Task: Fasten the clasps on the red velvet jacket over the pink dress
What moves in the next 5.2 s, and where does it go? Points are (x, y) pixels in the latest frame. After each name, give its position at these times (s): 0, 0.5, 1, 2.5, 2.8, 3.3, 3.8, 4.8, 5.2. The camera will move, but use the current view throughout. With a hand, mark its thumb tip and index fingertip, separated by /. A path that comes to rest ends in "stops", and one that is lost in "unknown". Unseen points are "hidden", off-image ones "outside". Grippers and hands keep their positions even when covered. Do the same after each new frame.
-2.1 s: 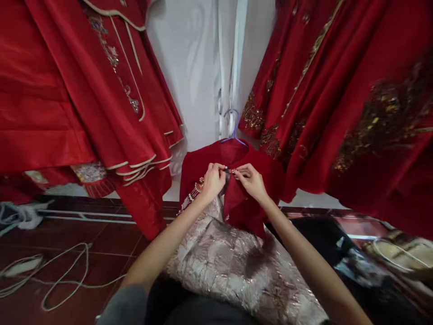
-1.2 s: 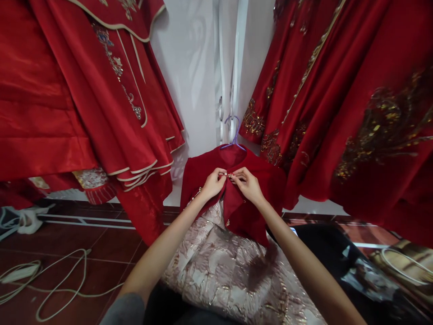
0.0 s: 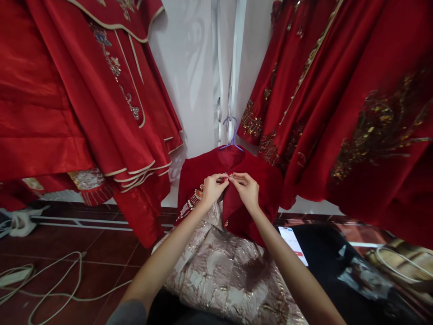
left hand: (227, 180)/(229, 176) (228, 180)/(231, 177) (213, 200)/(217, 200) (203, 187)/(204, 187) (205, 191)/(205, 188) (200, 216)/(198, 209) (211, 219)/(213, 217) (201, 218)/(199, 213) (204, 215)/(203, 211)
right hand: (231, 178)/(233, 175) (232, 180)/(234, 176) (248, 208)/(252, 200) (207, 189)/(208, 187) (208, 188)/(208, 187) (227, 212)/(225, 209) (217, 223)/(219, 222) (219, 218)/(221, 218) (213, 212)/(215, 213)

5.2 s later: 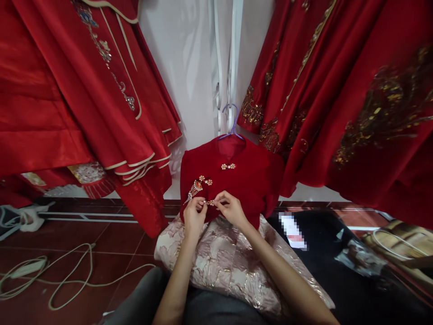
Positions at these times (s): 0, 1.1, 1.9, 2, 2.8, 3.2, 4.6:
left hand: (206, 205)/(205, 201) (199, 205)/(199, 201) (207, 207)/(209, 206) (207, 206)/(209, 206) (209, 205)/(208, 205) (206, 179)/(209, 178) (231, 170)/(231, 169)
right hand: (215, 202)/(217, 202) (222, 204)/(221, 202) (216, 210)/(214, 206) (216, 210)/(214, 206) (214, 212)/(216, 207) (220, 212)/(223, 206) (255, 235)/(246, 213)

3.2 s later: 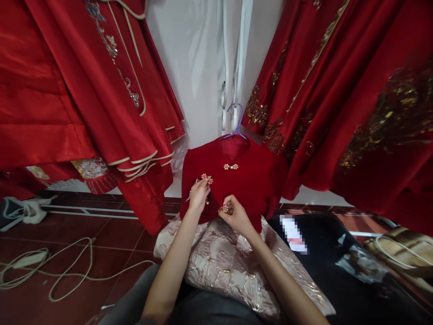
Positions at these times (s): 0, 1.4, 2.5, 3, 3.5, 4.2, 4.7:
red velvet jacket: (235, 181) (245, 183) (258, 179) (236, 159) (187, 215) (185, 207) (185, 207)
pink brocade dress: (229, 262) (229, 262) (229, 262) (229, 262) (229, 262) (232, 237) (233, 238)
left hand: (208, 178)/(211, 178) (234, 170)/(233, 169) (187, 149)/(190, 143) (186, 156)/(186, 159) (194, 211)/(197, 202) (196, 150)/(197, 150) (188, 149)/(189, 151)
right hand: (221, 212)/(225, 206) (256, 237)/(248, 214) (256, 163)/(269, 149) (263, 169)/(268, 156) (269, 169)/(270, 166) (277, 178)/(278, 169) (291, 172)/(286, 172)

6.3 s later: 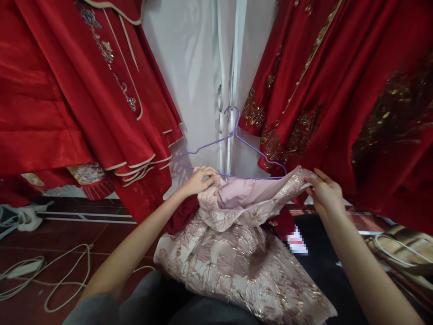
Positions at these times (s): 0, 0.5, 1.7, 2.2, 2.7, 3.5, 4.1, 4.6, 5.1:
red velvet jacket: (183, 217) (183, 217) (183, 217) (183, 217) (183, 217) (178, 212) (179, 209) stops
pink brocade dress: (235, 253) (235, 250) (231, 244) stops
left hand: (219, 178)/(219, 182) (220, 178)/(220, 182) (183, 162)/(182, 165) (182, 162)/(181, 166) (193, 153)/(193, 154) (171, 212)/(183, 196) unknown
right hand: (304, 180)/(312, 170) (298, 167)/(300, 159) (270, 154)/(274, 163) (271, 154)/(276, 164) (269, 155)/(274, 167) (262, 159)/(262, 159) (264, 157)/(261, 156) stops

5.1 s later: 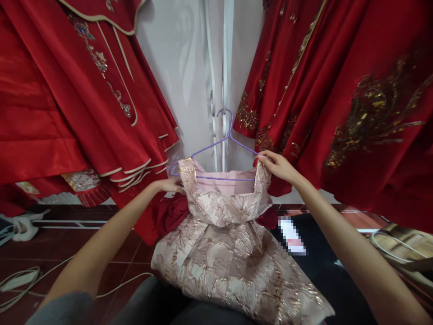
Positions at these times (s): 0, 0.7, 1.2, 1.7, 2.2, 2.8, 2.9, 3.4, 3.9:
red velvet jacket: (172, 213) (168, 193) (205, 163) (204, 163) (207, 165) (221, 160) (220, 158) (223, 160) (226, 164)
pink brocade dress: (227, 247) (226, 246) (227, 246) (226, 244) (227, 246) (224, 265) stops
left hand: (185, 195)/(188, 190) (182, 162)/(182, 163) (200, 140)/(202, 145) (205, 145)/(208, 148) (208, 146)/(210, 151) (208, 143)/(211, 149) (206, 140)/(208, 147) (186, 143)/(186, 141) (186, 160)/(181, 156)
right hand: (259, 157)/(256, 160) (259, 154)/(257, 161) (245, 151)/(241, 170) (237, 152)/(234, 163) (236, 150)/(230, 174) (248, 151)/(248, 142) (250, 148)/(246, 138) (289, 154)/(279, 150) (292, 169)/(289, 170)

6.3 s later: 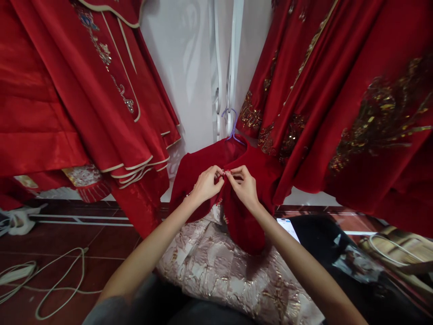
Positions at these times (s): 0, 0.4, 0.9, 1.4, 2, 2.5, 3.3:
left hand: (222, 179)/(224, 176) (229, 176)/(226, 176) (229, 176)/(227, 177) (226, 175)/(229, 177) (227, 186)/(228, 189) (227, 194)/(234, 200) (201, 189)/(198, 186)
right hand: (229, 173)/(232, 174) (231, 172)/(232, 170) (230, 175)/(232, 170) (230, 191)/(237, 175) (230, 200)/(234, 189) (244, 199)/(245, 191) (222, 209)/(226, 205)

